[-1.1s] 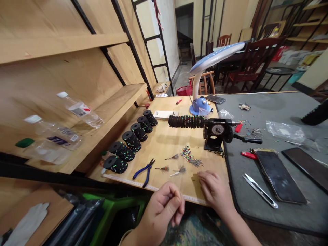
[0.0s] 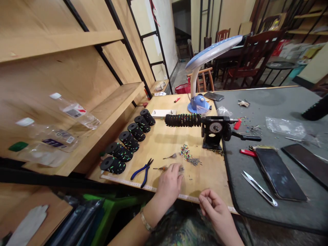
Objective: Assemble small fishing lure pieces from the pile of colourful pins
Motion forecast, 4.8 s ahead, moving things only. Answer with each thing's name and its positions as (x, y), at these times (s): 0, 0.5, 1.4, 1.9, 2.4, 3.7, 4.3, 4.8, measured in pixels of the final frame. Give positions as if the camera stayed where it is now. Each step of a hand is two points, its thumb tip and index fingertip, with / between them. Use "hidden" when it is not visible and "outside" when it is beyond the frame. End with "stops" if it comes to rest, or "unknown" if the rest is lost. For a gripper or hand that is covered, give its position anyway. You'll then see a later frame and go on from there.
bundle of fine wires with white stem: (180, 169) (181, 184) (187, 200) (187, 206) (182, 205) (186, 208) (185, 209) (183, 209)
left hand: (180, 174)/(182, 167) (185, 186)/(184, 188) (194, 199)/(190, 204) (193, 200)/(189, 205) (188, 203)/(187, 208) (190, 209)/(189, 213) (190, 209)/(190, 212) (191, 209)/(192, 214)
right hand: (200, 193)/(200, 202) (197, 193)/(197, 199) (191, 196)/(192, 203) (192, 200)/(194, 209) (188, 206)/(194, 217) (194, 198)/(195, 206) (194, 200)/(196, 208) (193, 202)/(194, 209)

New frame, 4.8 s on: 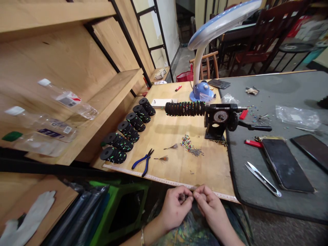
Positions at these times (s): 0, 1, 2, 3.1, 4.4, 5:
bundle of fine wires with white stem: (183, 197) (173, 186) hidden (179, 154) stops
bundle of fine wires with orange band: (163, 159) (163, 159) (163, 159) (163, 159) (184, 187) (185, 187)
left hand: (192, 197)/(192, 202) (181, 182)/(184, 184) (187, 197)/(190, 203) (178, 165)/(179, 150) (190, 188)/(186, 192) (191, 188)/(187, 190)
right hand: (194, 192)/(195, 197) (197, 192)/(199, 201) (187, 197)/(183, 191) (198, 187)/(199, 193) (188, 186)/(189, 192) (190, 185)/(190, 191)

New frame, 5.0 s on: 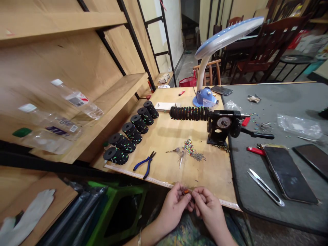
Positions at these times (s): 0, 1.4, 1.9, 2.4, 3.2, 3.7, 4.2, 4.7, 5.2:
bundle of fine wires with orange band: (187, 191) (182, 194) (183, 194) (185, 197) (188, 198) (189, 200) (184, 201) (182, 196) (181, 190)
left hand: (193, 193)/(189, 195) (192, 193)/(188, 198) (192, 195)/(189, 199) (193, 199)/(190, 203) (195, 202)/(192, 205) (196, 202)/(192, 200) (192, 200)/(194, 204) (178, 179)/(182, 180) (193, 193)/(193, 194)
right hand: (192, 190)/(191, 196) (192, 196)/(193, 207) (193, 194)/(194, 205) (192, 195)/(192, 201) (198, 189)/(197, 198) (199, 191)/(198, 198) (195, 197)/(195, 203) (195, 202)/(199, 211) (197, 197)/(199, 205)

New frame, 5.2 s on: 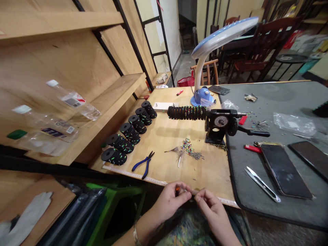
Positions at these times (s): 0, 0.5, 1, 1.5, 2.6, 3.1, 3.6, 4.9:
bundle of fine wires with white stem: (180, 155) (180, 155) (180, 155) (182, 153) (188, 199) (188, 203) (188, 201) (183, 207)
bundle of fine wires with orange band: (179, 189) (181, 191) (171, 171) (165, 156) stops
left hand: (192, 192)/(191, 193) (191, 188)/(191, 194) (169, 166)/(170, 166) (181, 158)/(181, 155) (195, 201)/(187, 200) (193, 196)/(190, 199) (195, 195)/(190, 201) (194, 199)/(189, 204)
right hand: (195, 195)/(198, 204) (198, 193)/(195, 181) (196, 186)/(198, 194) (202, 186)/(201, 193) (197, 190)/(197, 197) (195, 194)/(195, 200) (192, 195)/(192, 201) (192, 197)/(193, 206)

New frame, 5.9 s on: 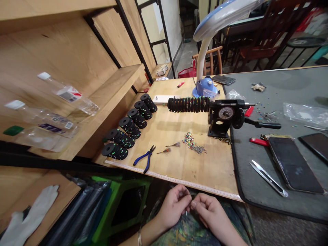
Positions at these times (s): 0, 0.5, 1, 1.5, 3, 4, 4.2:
bundle of fine wires with white stem: (185, 202) (185, 201) (186, 201) (187, 201) (176, 186) (183, 194) (182, 191)
left hand: (194, 195)/(189, 199) (193, 199)/(190, 201) (196, 204)/(192, 202) (196, 199)/(193, 200) (182, 181)/(182, 182) (192, 192)/(192, 197) (188, 192)/(188, 188)
right hand: (189, 199)/(195, 209) (192, 196)/(194, 200) (198, 188)/(199, 194) (199, 188)/(199, 195) (199, 194)/(202, 202) (192, 194)/(191, 197) (194, 194)/(197, 201)

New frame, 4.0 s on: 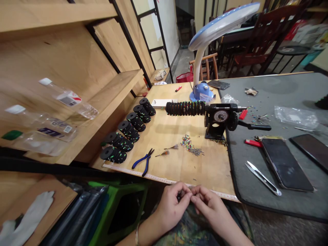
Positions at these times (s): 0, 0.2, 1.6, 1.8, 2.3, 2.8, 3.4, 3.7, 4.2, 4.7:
bundle of fine wires with white stem: (181, 195) (180, 193) (186, 206) (188, 203) (189, 196) (189, 197) (189, 195) (188, 196) (187, 197) (188, 200)
left hand: (190, 193)/(190, 199) (186, 193)/(186, 190) (193, 195)/(189, 199) (196, 196)/(191, 201) (195, 191)/(191, 197) (196, 193)/(192, 199) (194, 192)/(193, 196) (197, 194)/(193, 198) (194, 193)/(191, 198) (195, 196)/(191, 202)
right hand: (190, 195)/(189, 199) (192, 196)/(194, 202) (197, 191)/(199, 198) (194, 191)/(195, 198) (193, 190)/(195, 198) (193, 191)/(195, 198) (195, 191)/(195, 198) (195, 191)/(195, 198) (195, 194)/(196, 204) (193, 195)/(194, 201)

